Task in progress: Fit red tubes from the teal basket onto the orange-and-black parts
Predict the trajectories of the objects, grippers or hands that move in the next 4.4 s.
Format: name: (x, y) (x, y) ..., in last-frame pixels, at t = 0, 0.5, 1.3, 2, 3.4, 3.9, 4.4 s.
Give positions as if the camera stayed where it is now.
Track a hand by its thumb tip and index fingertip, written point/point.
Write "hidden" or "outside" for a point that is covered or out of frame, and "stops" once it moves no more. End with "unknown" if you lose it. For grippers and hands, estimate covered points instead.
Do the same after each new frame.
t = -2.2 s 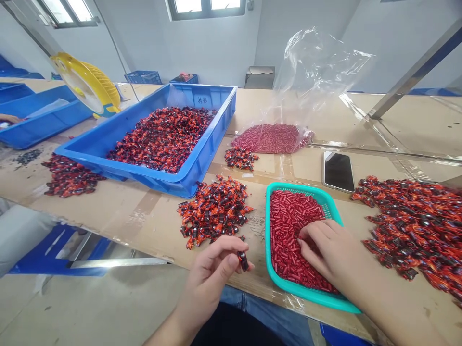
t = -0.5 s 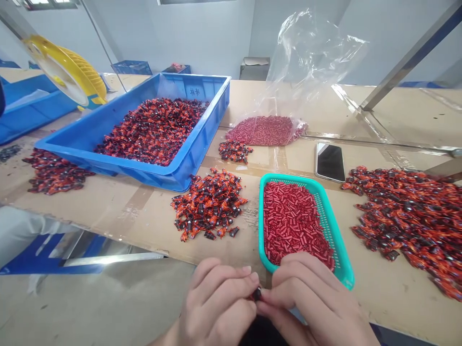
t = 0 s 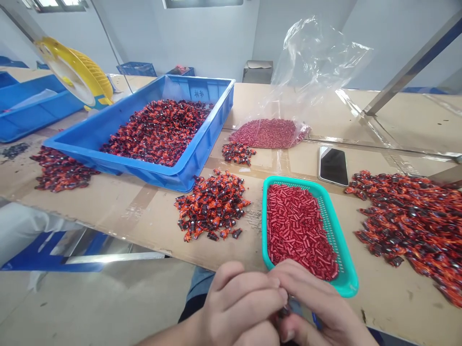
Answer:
orange-and-black part: hidden hidden (242, 225) (266, 275) hidden hidden hidden
left hand: (260, 283)/(258, 267) (229, 233)/(240, 234) (240, 234)/(244, 232) (257, 270)/(269, 267) (225, 230)/(227, 235) unknown

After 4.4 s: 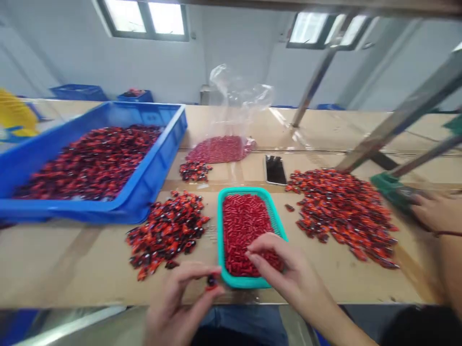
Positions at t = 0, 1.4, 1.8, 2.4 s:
orange-and-black part: hidden hidden (178, 271) (193, 284)
left hand: (212, 291)/(208, 277) (162, 280)/(177, 276) (169, 283)/(176, 288) (199, 288)/(197, 277)

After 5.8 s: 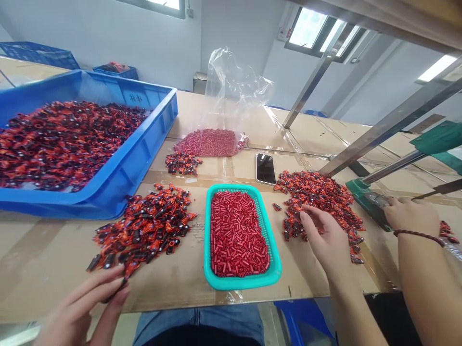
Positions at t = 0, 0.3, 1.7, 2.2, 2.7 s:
right hand: (301, 211)/(298, 210) (298, 215)/(302, 211) outside/(196, 327) unknown

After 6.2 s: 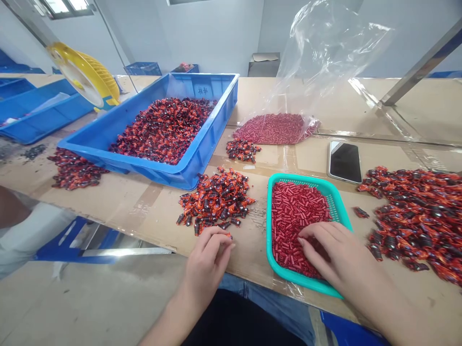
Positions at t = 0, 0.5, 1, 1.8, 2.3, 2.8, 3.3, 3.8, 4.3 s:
orange-and-black part: (227, 237) (252, 258) (269, 294) (327, 266) (377, 242) hidden hidden hidden hidden
orange-and-black part: hidden hidden hidden hidden hidden (253, 248) (283, 279) (289, 287) hidden
left hand: (226, 242)/(232, 245) (251, 263)/(246, 267) (267, 290)/(250, 325) (256, 255)/(264, 262) (239, 221)/(245, 221) (248, 252)/(248, 250) (269, 274)/(264, 303) (272, 282)/(281, 318) (290, 308)/(312, 304)
right hand: (303, 238)/(301, 240) (302, 277)/(301, 277) (272, 301)/(285, 307) (320, 269)/(308, 247) (382, 235)/(379, 222) (306, 229)/(304, 236) (298, 294)/(299, 297) (294, 296)/(303, 302) (308, 305)/(281, 269)

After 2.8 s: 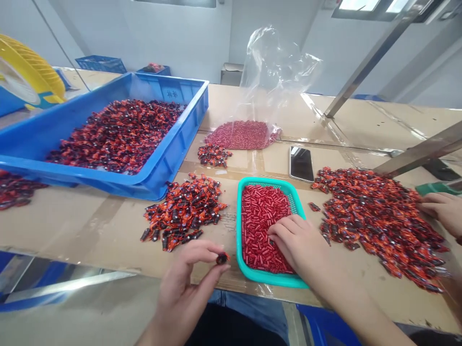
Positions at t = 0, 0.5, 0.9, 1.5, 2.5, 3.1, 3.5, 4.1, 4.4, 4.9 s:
orange-and-black part: (222, 259) (246, 286) (254, 292) hidden hidden hidden hidden hidden hidden hidden
orange-and-black part: hidden hidden hidden hidden (198, 244) (236, 273) (249, 291) (275, 301) (324, 232) hidden
left hand: (217, 263)/(216, 261) (235, 283)/(228, 317) (239, 291)/(246, 328) (255, 314)/(272, 305) (196, 251)/(200, 242) (236, 278)/(232, 268) (245, 289)/(234, 328) (258, 289)/(252, 294) (194, 242)/(198, 243) (193, 244)/(192, 247)
right hand: (272, 230)/(271, 236) (258, 300)/(260, 301) (257, 301)/(265, 305) (269, 307)/(246, 276) (263, 235)/(265, 233) (284, 261)/(282, 265) (264, 286)/(259, 298) (274, 304)/(254, 279) (325, 238)/(325, 231) (288, 235)/(281, 229)

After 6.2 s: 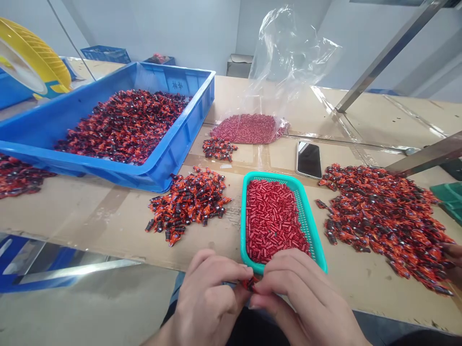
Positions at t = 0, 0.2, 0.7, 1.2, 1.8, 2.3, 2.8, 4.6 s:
orange-and-black part: (250, 284) (255, 289) (270, 292) (330, 232) hidden hidden hidden hidden
orange-and-black part: hidden hidden hidden hidden (210, 243) (218, 265) (226, 273) hidden
left hand: (241, 274)/(235, 312) (241, 287)/(254, 307) (248, 305)/(263, 298) (207, 218)/(209, 219) (211, 243)/(203, 238) (216, 263)/(202, 285) (228, 273)/(207, 295) (219, 221)/(228, 217)
right hand: (255, 292)/(259, 296) (255, 294)/(264, 289) (267, 299)/(255, 280) (332, 229)/(342, 221) (271, 223)/(272, 227) (271, 224)/(273, 224) (276, 231)/(272, 230) unknown

